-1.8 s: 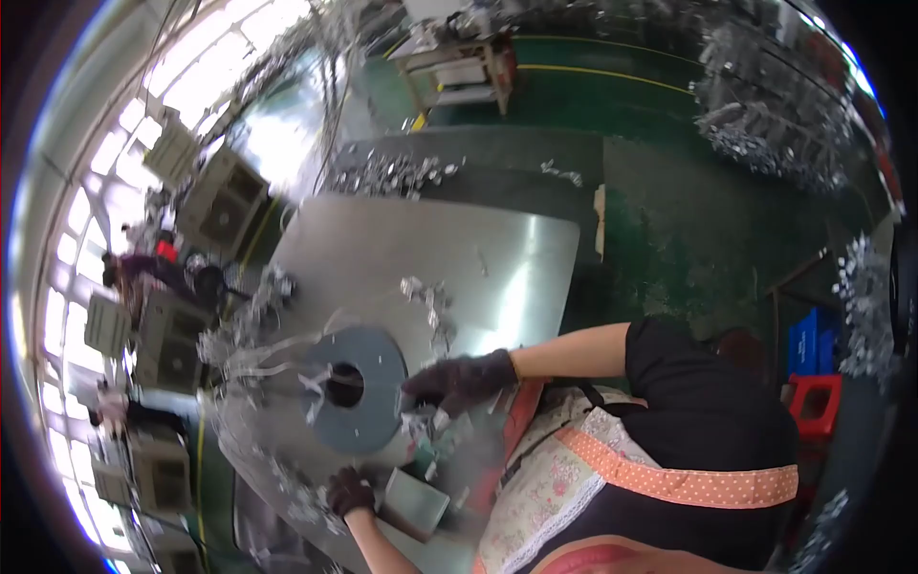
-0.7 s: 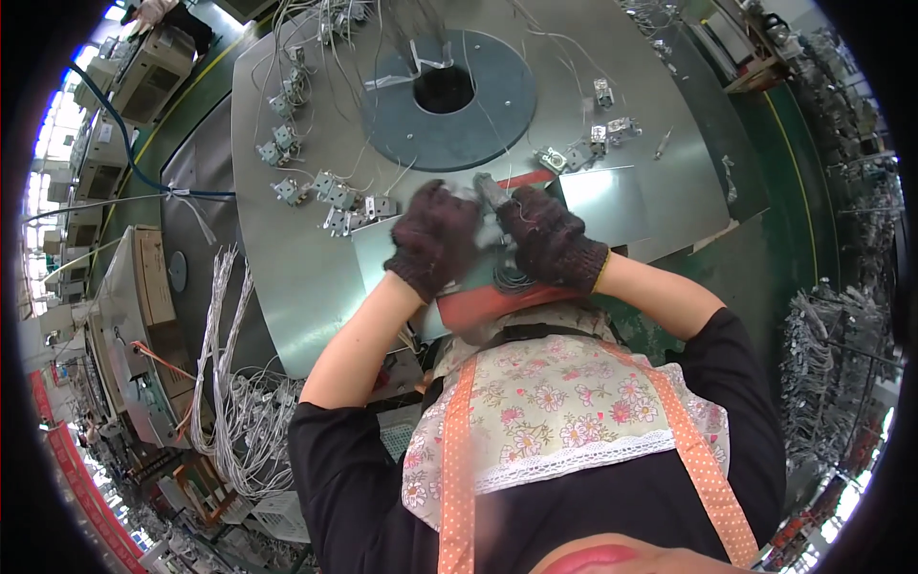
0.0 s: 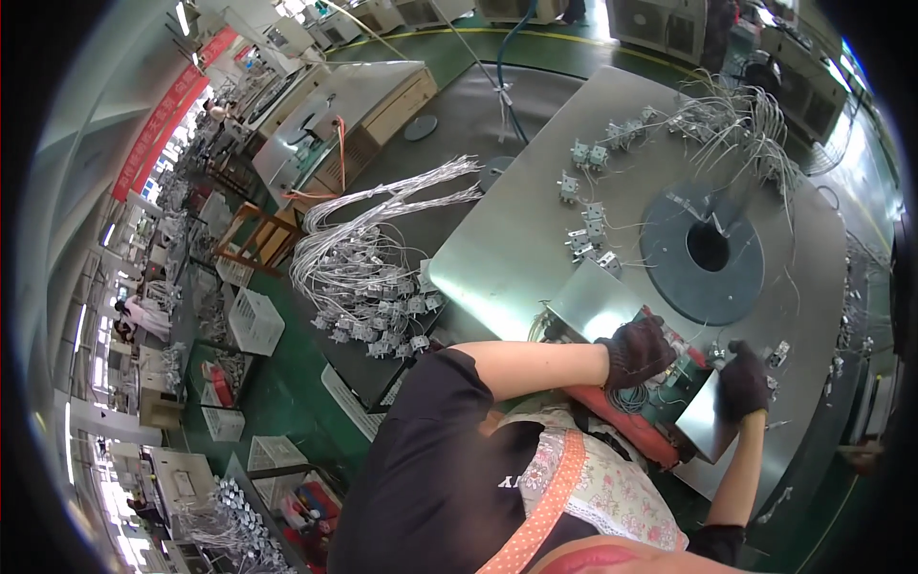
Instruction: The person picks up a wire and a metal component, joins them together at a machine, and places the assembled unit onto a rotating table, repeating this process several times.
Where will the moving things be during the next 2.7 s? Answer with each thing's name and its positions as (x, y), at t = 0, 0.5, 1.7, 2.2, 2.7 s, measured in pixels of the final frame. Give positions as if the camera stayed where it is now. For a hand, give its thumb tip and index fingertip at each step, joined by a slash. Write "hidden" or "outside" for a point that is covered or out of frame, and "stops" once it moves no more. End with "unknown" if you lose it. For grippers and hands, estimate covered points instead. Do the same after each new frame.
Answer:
metal thermostat with thin wire: (674, 362) hidden hidden (655, 347) (651, 344)
metal thermostat with thin wire: (721, 354) (734, 350) (786, 375) (784, 428) (753, 377)
left hand: (665, 357)/(667, 346) (634, 365)/(655, 341) (646, 373)/(658, 343) (645, 361)/(660, 333) (638, 349)/(654, 334)
right hand: (725, 365)/(732, 349) (728, 354)/(738, 343) (773, 380)/(781, 366) (783, 441)/(799, 392) (757, 372)/(748, 352)

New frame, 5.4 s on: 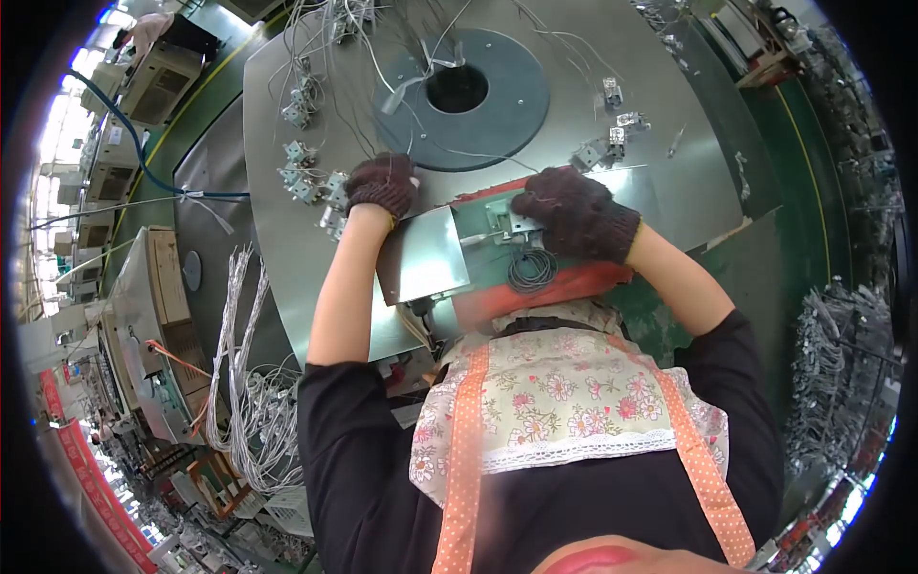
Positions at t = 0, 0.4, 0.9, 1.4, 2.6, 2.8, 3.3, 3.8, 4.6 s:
metal thermostat with thin wire: (407, 178) (437, 194) stops
metal thermostat with thin wire: (524, 220) (506, 222) (508, 210) (503, 207) (502, 214) (498, 206) (502, 207) stops
metal thermostat with thin wire: (631, 123) (631, 123) (631, 123) (635, 116) (695, 136) (730, 162) (717, 223) (635, 177) (637, 181)
left hand: (423, 179)/(409, 170) (428, 173)/(412, 158) (503, 237)/(509, 213) (520, 231)/(505, 193) (520, 237)/(509, 197) (514, 231)/(499, 198) (520, 228)/(505, 191) (507, 233)/(494, 200) (513, 234)/(504, 204)
right hand: (541, 230)/(524, 208) (531, 227)/(511, 212) (511, 249)/(489, 204) (604, 157)/(585, 134) (718, 138)/(673, 103) (718, 172)/(704, 115) (757, 225)/(690, 177) (666, 179)/(598, 135) (657, 200)/(604, 144)

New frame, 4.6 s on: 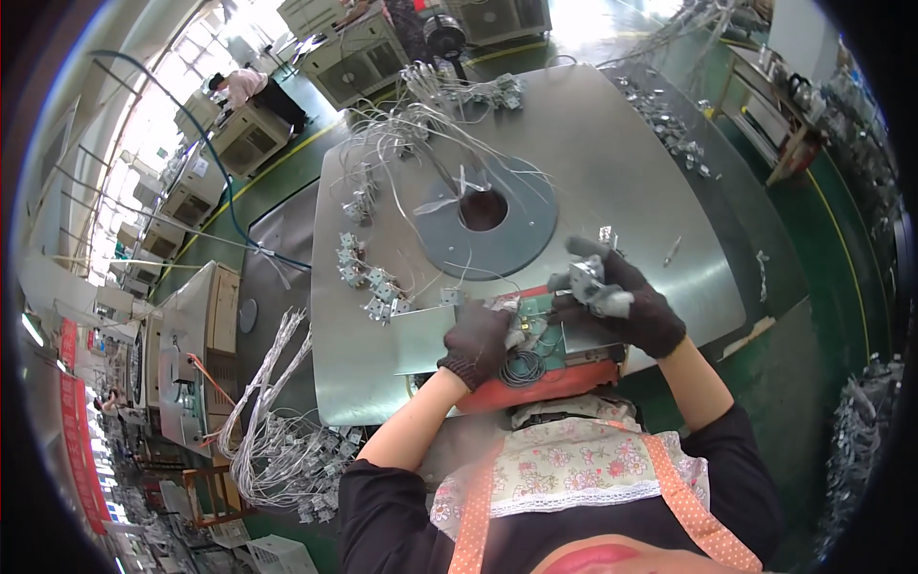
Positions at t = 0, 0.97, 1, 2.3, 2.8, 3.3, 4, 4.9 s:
metal thermostat with thin wire: (508, 316) (428, 290) (429, 284) (423, 297) stops
metal thermostat with thin wire: (588, 280) (506, 324) (505, 322) (508, 313) (503, 312) (501, 316) (506, 311) (509, 305)
metal thermostat with thin wire: (608, 237) (608, 237) (608, 237) (603, 238) (667, 233) (602, 195) (675, 236) (572, 275)
left hand: (517, 337)/(512, 310) (441, 291)/(430, 279) (442, 289)/(432, 278) (520, 335)/(508, 305) stops
right hand: (604, 294)/(572, 253) (520, 327)/(514, 318) (521, 325)/(514, 315) (613, 263)/(609, 227) (666, 227)/(646, 216) (612, 244)/(594, 219) (688, 230)/(650, 204) (587, 268)/(545, 251)

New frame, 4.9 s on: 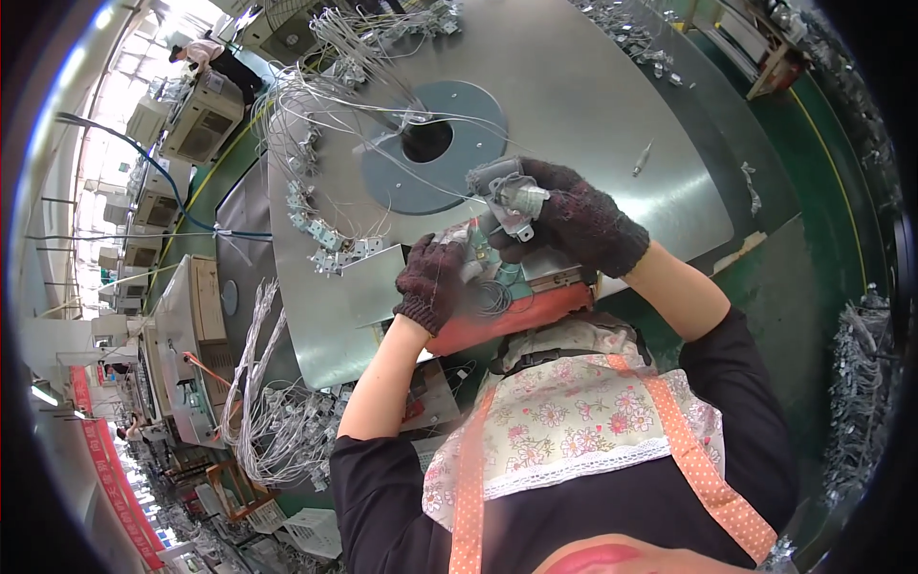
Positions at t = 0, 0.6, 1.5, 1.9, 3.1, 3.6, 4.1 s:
metal thermostat with thin wire: (465, 241) (457, 244) (467, 251) hidden (367, 251) stops
metal thermostat with thin wire: (511, 202) (481, 219) (555, 194) (464, 255) (462, 251) (446, 248) (460, 254)
metal thermostat with thin wire: (551, 181) (551, 181) (551, 181) (551, 181) (551, 181) (545, 170) (584, 156)
left hand: (477, 267)/(462, 237) (477, 270)/(477, 244) (484, 254)/(471, 227) (400, 227)/(392, 221) (471, 271)/(467, 249) (466, 271)/(453, 243) (473, 279)/(464, 241)
right hand: (522, 193)/(480, 178) (513, 238)/(459, 191) (570, 218)/(537, 181) (487, 259)/(471, 244) (499, 246)/(473, 219) (543, 180)/(537, 166) (587, 155)/(581, 162)

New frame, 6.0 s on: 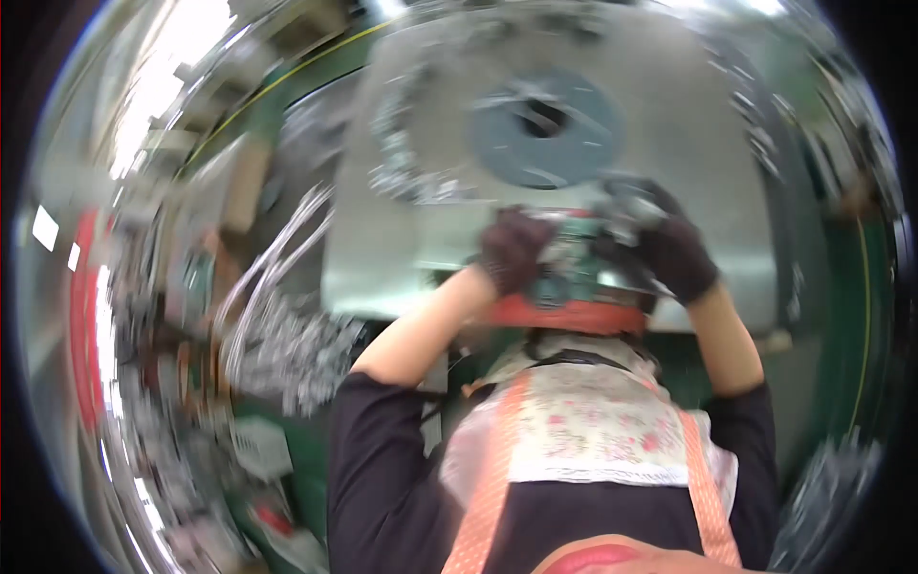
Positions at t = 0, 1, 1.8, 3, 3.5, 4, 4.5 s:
metal thermostat with thin wire: hidden (557, 230) (556, 218) (424, 202) hidden hidden hidden
metal thermostat with thin wire: (628, 215) (615, 203) (673, 237) (557, 245) (571, 246) (573, 214) (577, 222)
metal thermostat with thin wire: (638, 208) (638, 208) (638, 208) (638, 208) (638, 208) (697, 186) (748, 173)
left hand: (560, 262)/(558, 229) (561, 259)/(562, 222) (579, 224)/(574, 207) (550, 250)/(559, 230) (554, 241)/(555, 232) (568, 240)/(567, 224) (563, 246)/(561, 228)
right hand: (641, 223)/(622, 191) (619, 228)/(603, 178) (684, 244)/(659, 206) (562, 266)/(556, 201) (657, 206)/(644, 170) (693, 184)/(671, 165) (748, 173)/(717, 152)

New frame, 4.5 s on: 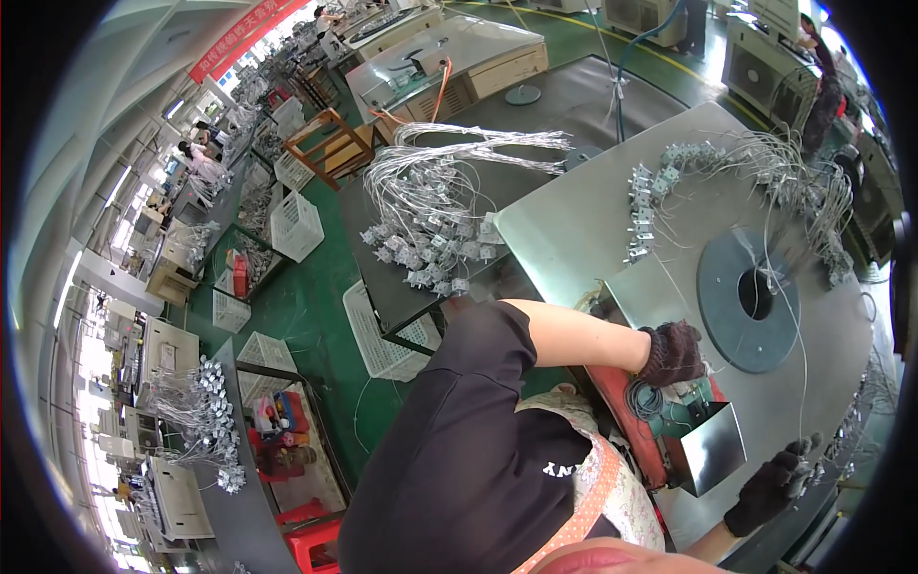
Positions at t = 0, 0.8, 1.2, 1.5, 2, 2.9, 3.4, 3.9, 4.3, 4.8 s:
metal thermostat with thin wire: (697, 376) (713, 373) (724, 388) (726, 389) (725, 386) (741, 373) (691, 268) (735, 253) (698, 256) (698, 256)
metal thermostat with thin wire: (803, 474) (809, 434) (798, 453) (796, 458) (800, 455) (773, 435) (732, 371) (713, 349) (699, 371) (681, 362)
left hand: (672, 378)/(685, 367) (665, 380)/(685, 360) (665, 386)/(689, 360) (667, 383)/(693, 359) (670, 383)/(695, 365) (689, 382)/(704, 369) (671, 274)/(669, 265) (693, 288)/(699, 273) (644, 382)/(664, 368) (663, 369)/(670, 363)
right hand: (803, 473)/(806, 440) (765, 444)/(770, 406) (764, 441)/(762, 389) (748, 447)/(761, 394) (745, 453)/(760, 405) (724, 422)/(720, 405) (686, 405)/(706, 381) (681, 390)/(691, 371) (653, 385)/(673, 369) (769, 335)/(777, 319)

